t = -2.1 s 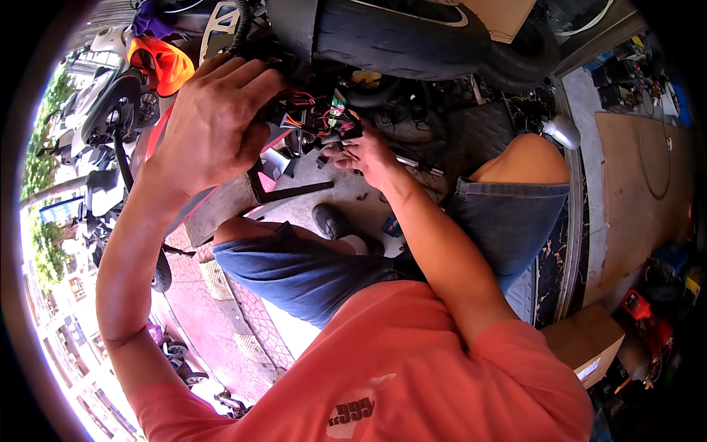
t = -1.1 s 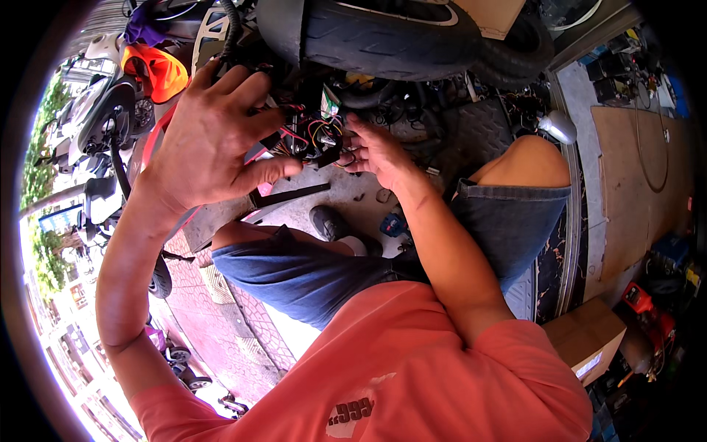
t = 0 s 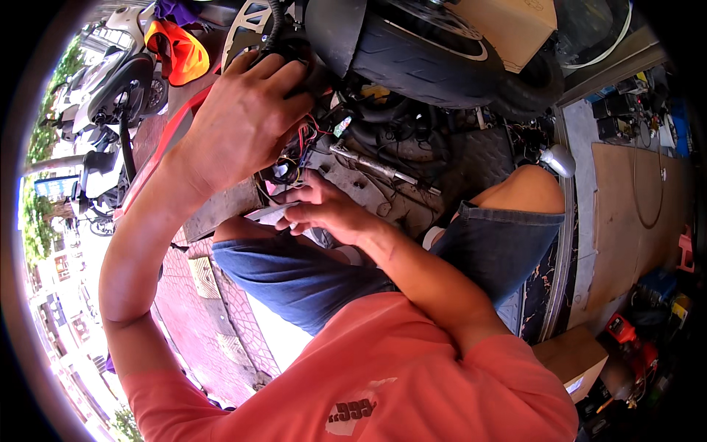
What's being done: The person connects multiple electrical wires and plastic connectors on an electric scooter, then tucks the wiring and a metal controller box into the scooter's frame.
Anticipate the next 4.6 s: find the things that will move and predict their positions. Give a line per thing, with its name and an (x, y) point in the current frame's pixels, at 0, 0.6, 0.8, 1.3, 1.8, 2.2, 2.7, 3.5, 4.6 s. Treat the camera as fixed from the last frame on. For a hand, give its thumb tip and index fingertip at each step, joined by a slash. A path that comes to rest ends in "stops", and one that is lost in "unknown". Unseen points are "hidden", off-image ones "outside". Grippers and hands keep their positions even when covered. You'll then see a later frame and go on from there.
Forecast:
bundle of colored electrical wires with connectors: (292, 157) (339, 94) (323, 97) (315, 104) (311, 106) (315, 104) (312, 106) (316, 101) (312, 98)
left hand: (292, 122)/(297, 108) (304, 133)/(307, 103) (298, 124)/(302, 96) (284, 86)/(295, 76) (269, 104)/(294, 75) (280, 107)/(301, 84) (276, 103)/(290, 85) (267, 102)/(274, 90) (289, 141)/(312, 115)
right hand: (288, 209)/(283, 180) (363, 95)/(356, 89) (340, 103)/(327, 96) (292, 131)/(288, 104) (285, 129)/(287, 102) (291, 123)/(295, 103) (288, 140)/(283, 110) (306, 121)/(316, 98) (281, 121)/(273, 104)

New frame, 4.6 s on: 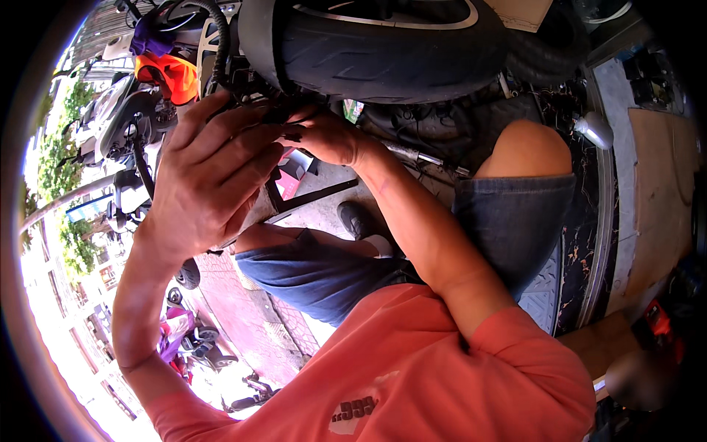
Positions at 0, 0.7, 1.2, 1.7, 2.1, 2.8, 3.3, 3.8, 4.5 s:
bundle of colored electrical wires with connectors: (285, 114) (298, 116) (297, 114) (304, 115) (292, 112) (294, 115) (260, 120) (273, 115) (278, 114)
left hand: (260, 173)/(274, 144) (280, 146)/(277, 123) (279, 175)/(300, 142) (279, 170)/(292, 139) (275, 174)/(279, 150) (273, 182)/(271, 166) (201, 112)/(212, 95) (236, 75)/(252, 64) (248, 98)/(262, 87)
right hand: (266, 139)/(255, 124) (291, 139)/(282, 133) (264, 151)/(250, 124) (307, 144)/(309, 129) (287, 134)/(289, 102) (296, 137)/(286, 113) (281, 143)/(273, 126) (287, 133)/(279, 104) (294, 131)/(298, 93)

